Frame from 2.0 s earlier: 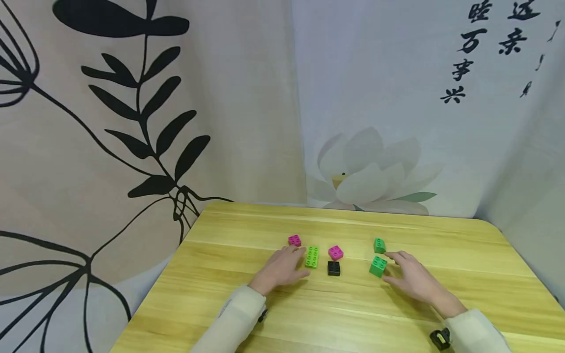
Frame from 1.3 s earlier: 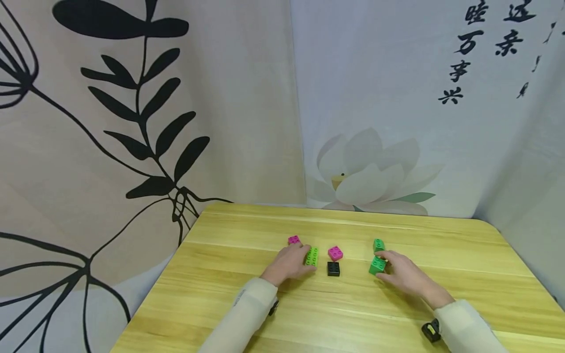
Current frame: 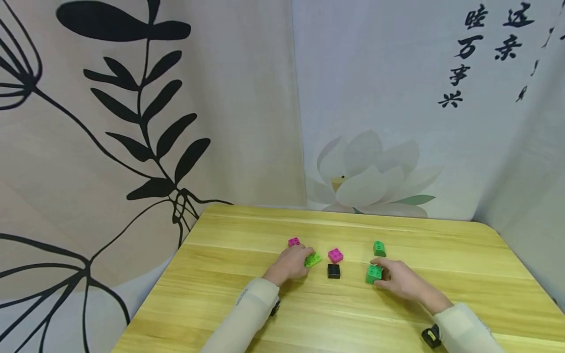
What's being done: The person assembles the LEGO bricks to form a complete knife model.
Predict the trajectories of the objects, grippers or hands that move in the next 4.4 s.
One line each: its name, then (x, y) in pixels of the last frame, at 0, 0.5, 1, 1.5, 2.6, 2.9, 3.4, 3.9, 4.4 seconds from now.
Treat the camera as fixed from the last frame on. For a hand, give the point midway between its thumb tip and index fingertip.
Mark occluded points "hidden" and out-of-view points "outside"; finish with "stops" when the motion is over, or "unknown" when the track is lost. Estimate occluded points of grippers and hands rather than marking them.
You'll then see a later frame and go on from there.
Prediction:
lime green long LEGO plate: (312, 261) (309, 265) (307, 270) (315, 273) (338, 282) (340, 283) (343, 286) stops
green square LEGO brick: (373, 275) (370, 280) (367, 286) (361, 290) (351, 295) (349, 296) stops
left hand: (306, 262) (303, 266) (301, 272) (311, 275) (332, 282) (334, 283) (337, 286) (337, 290) (339, 292)
right hand: (366, 272) (364, 280) (362, 289) (355, 292) (345, 297) (344, 297) stops

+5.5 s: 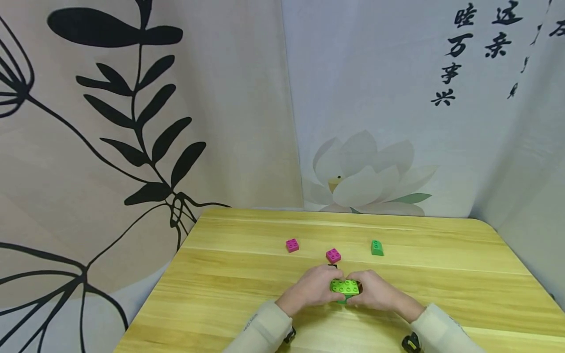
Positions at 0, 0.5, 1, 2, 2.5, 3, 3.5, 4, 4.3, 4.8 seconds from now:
left hand: (339, 293) (340, 291) (340, 291) (340, 290) (329, 287) (323, 274) stops

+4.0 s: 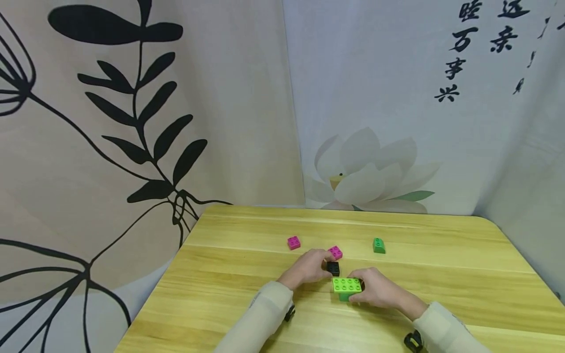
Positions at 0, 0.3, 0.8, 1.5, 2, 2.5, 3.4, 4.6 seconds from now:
black square LEGO brick: (333, 269) (333, 268) (330, 268) (327, 264) (334, 272) (341, 278) (346, 280) (347, 281)
left hand: (329, 269) (329, 269) (326, 268) (323, 264) (331, 271) (338, 278) (343, 281) (343, 282)

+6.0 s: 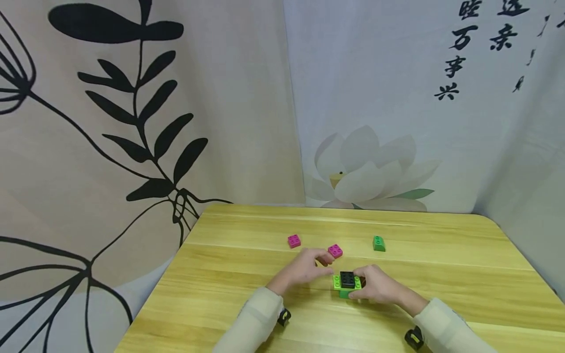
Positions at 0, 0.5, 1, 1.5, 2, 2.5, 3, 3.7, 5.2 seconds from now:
magenta square LEGO brick: (335, 251) (335, 251) (335, 251) (334, 251) (327, 257) (330, 259) (340, 267) (347, 273) (348, 274)
left hand: (328, 266) (327, 252) (330, 250) (331, 254) (324, 260) (327, 259) (336, 269) (344, 274) (345, 276)

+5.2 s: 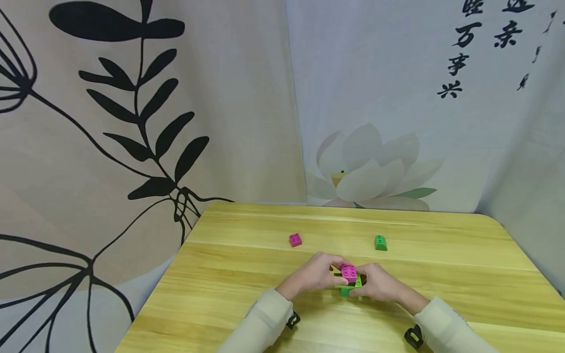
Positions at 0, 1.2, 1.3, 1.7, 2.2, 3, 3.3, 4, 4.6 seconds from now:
magenta square LEGO brick: (296, 239) (296, 239) (295, 239) (296, 239) (297, 242) (314, 254) (325, 259) (343, 263) (349, 267)
left hand: (346, 276) (293, 238) (293, 237) (293, 239) (294, 242) (312, 255) (323, 258) (341, 264) (348, 268)

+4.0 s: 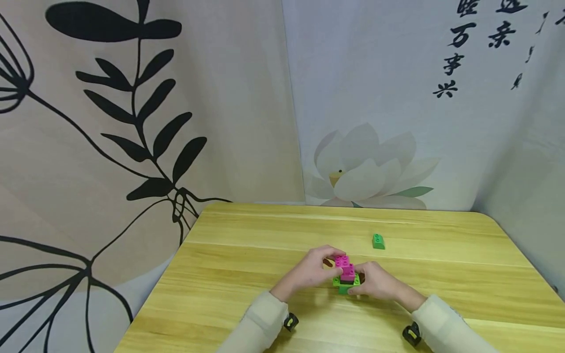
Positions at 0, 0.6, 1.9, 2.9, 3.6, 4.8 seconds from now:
green sloped LEGO brick: (378, 241) (378, 241) (378, 241) (378, 241) (378, 241) (364, 249)
right hand: (341, 287) (341, 287) (340, 286) (370, 246) (370, 238) (357, 247)

